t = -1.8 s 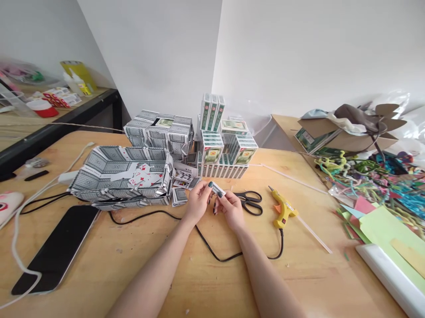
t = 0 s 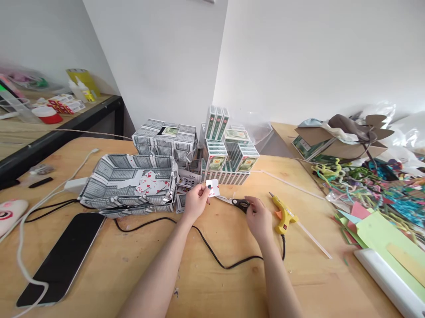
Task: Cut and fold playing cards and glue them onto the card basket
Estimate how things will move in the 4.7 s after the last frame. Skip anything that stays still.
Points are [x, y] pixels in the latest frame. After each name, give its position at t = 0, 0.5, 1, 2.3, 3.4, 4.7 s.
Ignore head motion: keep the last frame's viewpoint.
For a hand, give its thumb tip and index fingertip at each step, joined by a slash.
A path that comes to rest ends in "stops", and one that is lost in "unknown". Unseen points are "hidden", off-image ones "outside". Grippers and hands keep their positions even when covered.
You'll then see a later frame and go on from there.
black-handled scissors: [238, 203] [241, 208] [240, 211] [229, 219] stops
right hand: [249, 207]/[245, 199] [252, 218]/[251, 211] [234, 213]/[236, 209] [232, 222]/[218, 222] stops

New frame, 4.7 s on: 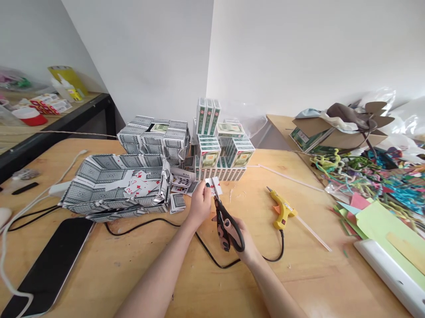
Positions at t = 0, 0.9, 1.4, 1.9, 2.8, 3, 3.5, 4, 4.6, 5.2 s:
folded playing card piece with red pips: [212, 186] [213, 186] [209, 185] [214, 184] [218, 192] [222, 191] [221, 192] [227, 188] [211, 181] [153, 169]
black-handled scissors: [223, 218] [225, 219] [229, 214] [231, 205] [256, 216] stops
left hand: [208, 189]/[207, 196] [207, 189]/[207, 196] [207, 187]/[206, 195] [211, 187]/[209, 197] [214, 192]/[211, 201] [218, 195]/[215, 200] [216, 194]/[216, 196] [208, 186]/[208, 194] [206, 184]/[206, 192] [140, 169]/[140, 167]
right hand: [224, 220]/[214, 220] [221, 222]/[217, 226] [222, 218]/[218, 215] [240, 214]/[236, 203] [225, 194]/[224, 196] [228, 194]/[227, 196] [225, 195]/[224, 198] [232, 193]/[230, 194] [234, 193]/[234, 200] [211, 207]/[215, 188]

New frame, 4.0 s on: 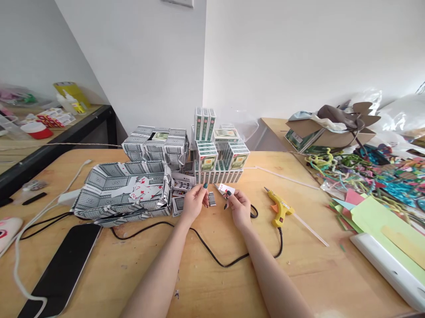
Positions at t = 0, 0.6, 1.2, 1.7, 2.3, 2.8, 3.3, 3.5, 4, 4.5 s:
folded playing card piece with red pips: [226, 189] [211, 183] [156, 174] hidden hidden hidden hidden hidden hidden hidden
small playing card offcut: [212, 199] [212, 199] [212, 201] [211, 197] [216, 195] [214, 201] [212, 199] [211, 195] [138, 177] hidden
left hand: [208, 188]/[208, 196] [206, 186]/[206, 194] [146, 175]/[145, 173] [200, 189]/[207, 184] [216, 198]/[216, 198] [214, 195]/[216, 196] [209, 186]/[209, 184] [214, 196]/[215, 198] [130, 173]/[128, 166] [158, 180]/[161, 170]
right hand: [230, 194]/[229, 195] [232, 194]/[233, 200] [211, 208]/[214, 190] [219, 202]/[214, 195] [218, 202]/[218, 199] [215, 204]/[216, 208] [216, 203]/[216, 206] [218, 202]/[217, 206] [220, 198]/[215, 205] [216, 201]/[214, 205]

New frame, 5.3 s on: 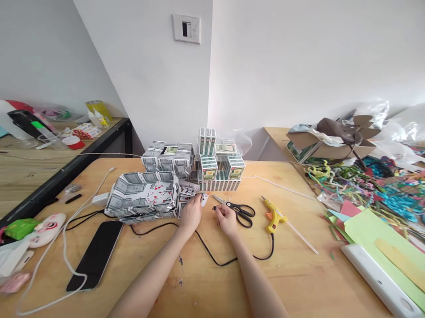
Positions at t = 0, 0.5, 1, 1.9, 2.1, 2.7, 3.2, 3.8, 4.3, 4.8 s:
folded spade playing card: [203, 200] [202, 216] [195, 226] [201, 229] [201, 227] [200, 233] [209, 223] [213, 214] [207, 205] [207, 205]
folded gray-backed playing card: hidden hidden hidden hidden hidden [197, 243] [203, 236] [198, 226] [198, 219] [197, 211]
left hand: [200, 204]/[203, 195] [195, 220]/[198, 216] [187, 229]/[190, 224] [193, 230]/[197, 225] [194, 228]/[195, 228] [191, 235]/[194, 238] [197, 231]/[201, 222] [199, 227]/[200, 209] [200, 199]/[204, 191] [195, 188]/[196, 188]
right hand: [216, 208]/[215, 213] [264, 217]/[265, 218] [272, 223]/[276, 232] [275, 223]/[278, 236] [268, 219]/[271, 231] [201, 239]/[207, 243] [210, 230]/[212, 232] [214, 220]/[214, 227] [215, 219]/[211, 214] [216, 219]/[211, 218]

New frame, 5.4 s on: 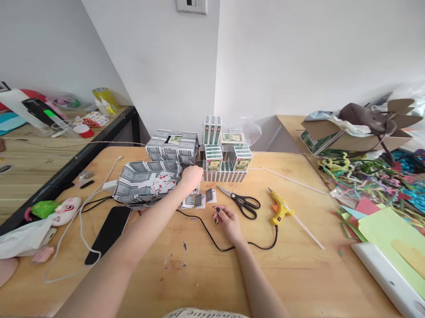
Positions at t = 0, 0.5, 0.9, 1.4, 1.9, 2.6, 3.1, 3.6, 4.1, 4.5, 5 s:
folded spade playing card: [211, 195] [211, 195] [211, 195] [211, 195] [211, 195] [203, 198] [221, 192] [207, 205] [206, 207] [207, 212] [209, 219]
folded gray-backed playing card: [199, 201] [199, 201] [199, 201] [199, 201] [199, 201] [200, 203] [205, 201] [205, 208] [206, 209] [207, 215] [208, 222]
folded gray-backed playing card: [189, 201] [189, 201] [189, 201] [189, 201] [189, 201] [189, 201] [189, 201] [189, 201] [189, 201] [198, 202] [210, 211]
left hand: [196, 175]/[198, 177] [196, 170]/[198, 172] [195, 172]/[198, 173] [195, 170]/[198, 172] [195, 170]/[199, 170] [199, 217]/[198, 204] [203, 208]/[202, 204] [202, 214]/[206, 205] [187, 209]/[184, 207] [196, 211]/[198, 208] [200, 223]/[205, 220]
right hand: [219, 210]/[215, 209] [220, 210]/[215, 208] [220, 210]/[215, 209] [220, 210]/[216, 209] [220, 210]/[216, 208] [208, 200]/[205, 208] [225, 196]/[222, 202] [208, 201]/[207, 213] [208, 207]/[209, 216] unknown

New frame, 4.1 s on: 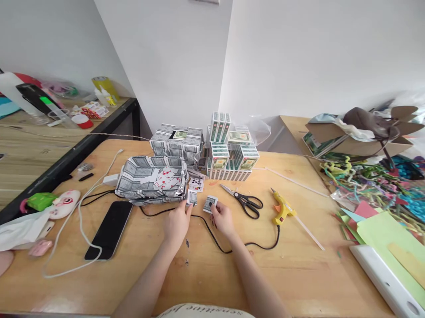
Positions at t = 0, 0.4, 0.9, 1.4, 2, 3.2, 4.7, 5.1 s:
folded spade playing card: [210, 205] [211, 210] [212, 217] [212, 212] [218, 216] [212, 212] [221, 199] [222, 203]
folded gray-backed playing card: [210, 207] [211, 212] [212, 220] [212, 214] [217, 218] [211, 215] [219, 201] [221, 206]
folded gray-backed playing card: [192, 198] [201, 199] [213, 209] [212, 210] [218, 214] [212, 212] [220, 199] [221, 204]
small bunch of black-pip card pieces: [196, 184] [196, 184] [196, 184] [196, 184] [203, 184] [209, 210] [215, 215] [212, 216]
left hand: [191, 206]/[187, 203] [199, 209]/[201, 205] [203, 221]/[208, 218] [204, 219]/[206, 210] [200, 187]/[202, 183] [204, 213]/[205, 208] [211, 208]/[216, 198] [208, 208]/[214, 202]

